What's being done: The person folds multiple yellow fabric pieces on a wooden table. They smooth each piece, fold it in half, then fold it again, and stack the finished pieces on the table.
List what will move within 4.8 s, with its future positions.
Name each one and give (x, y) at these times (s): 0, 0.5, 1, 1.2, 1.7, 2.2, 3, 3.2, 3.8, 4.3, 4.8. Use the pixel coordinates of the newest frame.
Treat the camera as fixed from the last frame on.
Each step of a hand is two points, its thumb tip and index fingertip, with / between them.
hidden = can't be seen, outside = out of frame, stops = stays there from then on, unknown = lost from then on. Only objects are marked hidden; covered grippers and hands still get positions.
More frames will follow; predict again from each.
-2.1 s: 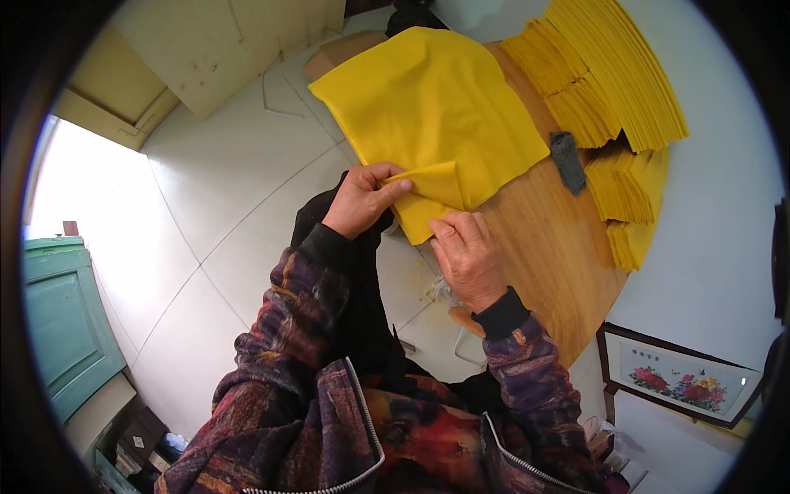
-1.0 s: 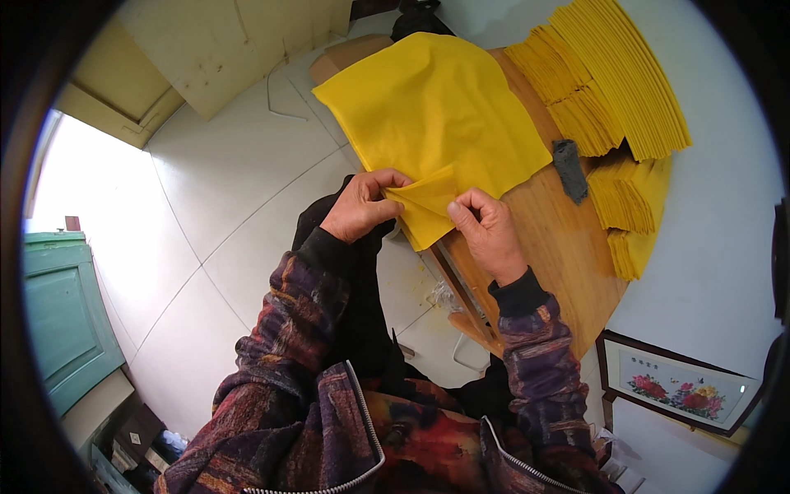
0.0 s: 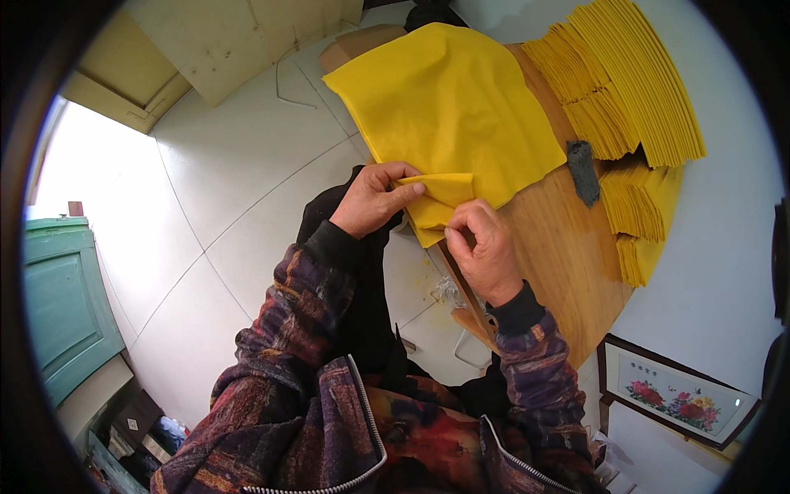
right hand: (454, 228)/(458, 225) (573, 182)/(580, 178) (573, 167)/(576, 173) (575, 164)/(576, 172) (445, 235)/(444, 228) (448, 230)/(456, 226) (449, 225)/(461, 227) (447, 224)/(460, 226) (452, 217)/(463, 215) (441, 245)/(444, 222) (447, 233)/(449, 230)

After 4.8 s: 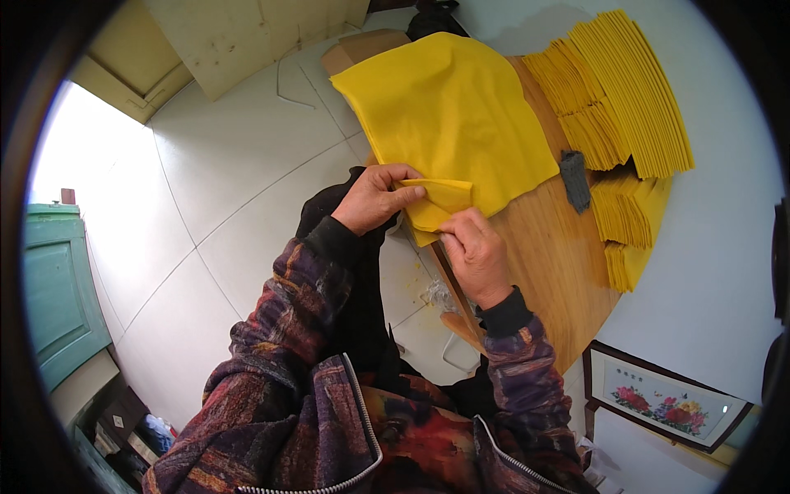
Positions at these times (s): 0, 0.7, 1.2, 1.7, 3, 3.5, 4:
right hand: (446, 234)/(448, 230) (450, 223)/(458, 225) (445, 227)/(458, 227) (443, 217)/(461, 224) (446, 231)/(453, 230) (450, 222)/(459, 227) (448, 222)/(457, 226)

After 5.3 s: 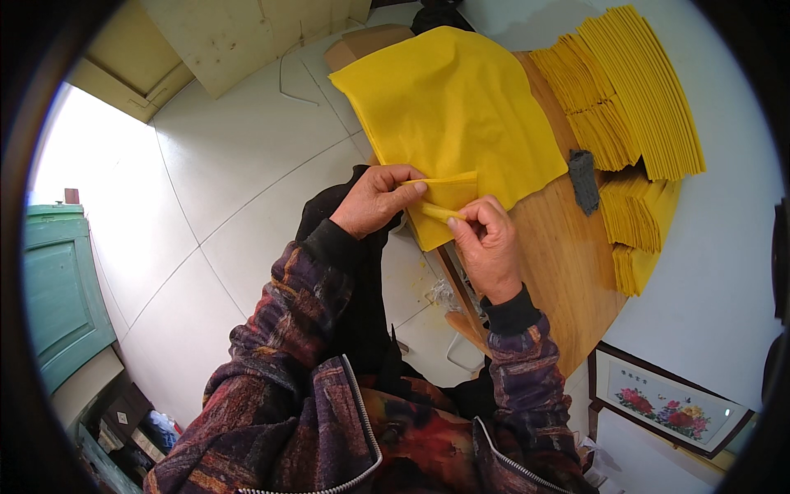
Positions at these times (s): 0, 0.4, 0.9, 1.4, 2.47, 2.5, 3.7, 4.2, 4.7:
left hand: (424, 187)/(428, 195) (422, 182)/(426, 195) (428, 204)/(429, 196) (425, 194)/(426, 193) (414, 193)/(415, 193) (413, 193)/(414, 193) (428, 193)/(431, 190) stops
right hand: (453, 219)/(462, 223) (458, 215)/(466, 221) (476, 191)/(477, 199) (457, 226)/(483, 190) (569, 191)/(576, 183) (566, 192)/(574, 183) (450, 240)/(451, 238) (449, 240)/(458, 235) (454, 233)/(458, 232)

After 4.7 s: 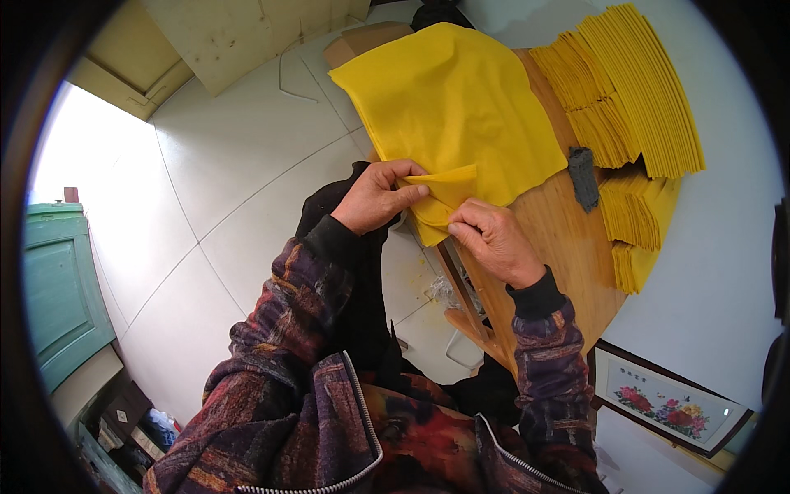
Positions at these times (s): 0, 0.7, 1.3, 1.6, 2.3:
left hand: (427, 190)/(430, 190) (426, 190)/(431, 190) (426, 191)/(430, 191) (417, 203)/(430, 189) (414, 210)/(431, 188)

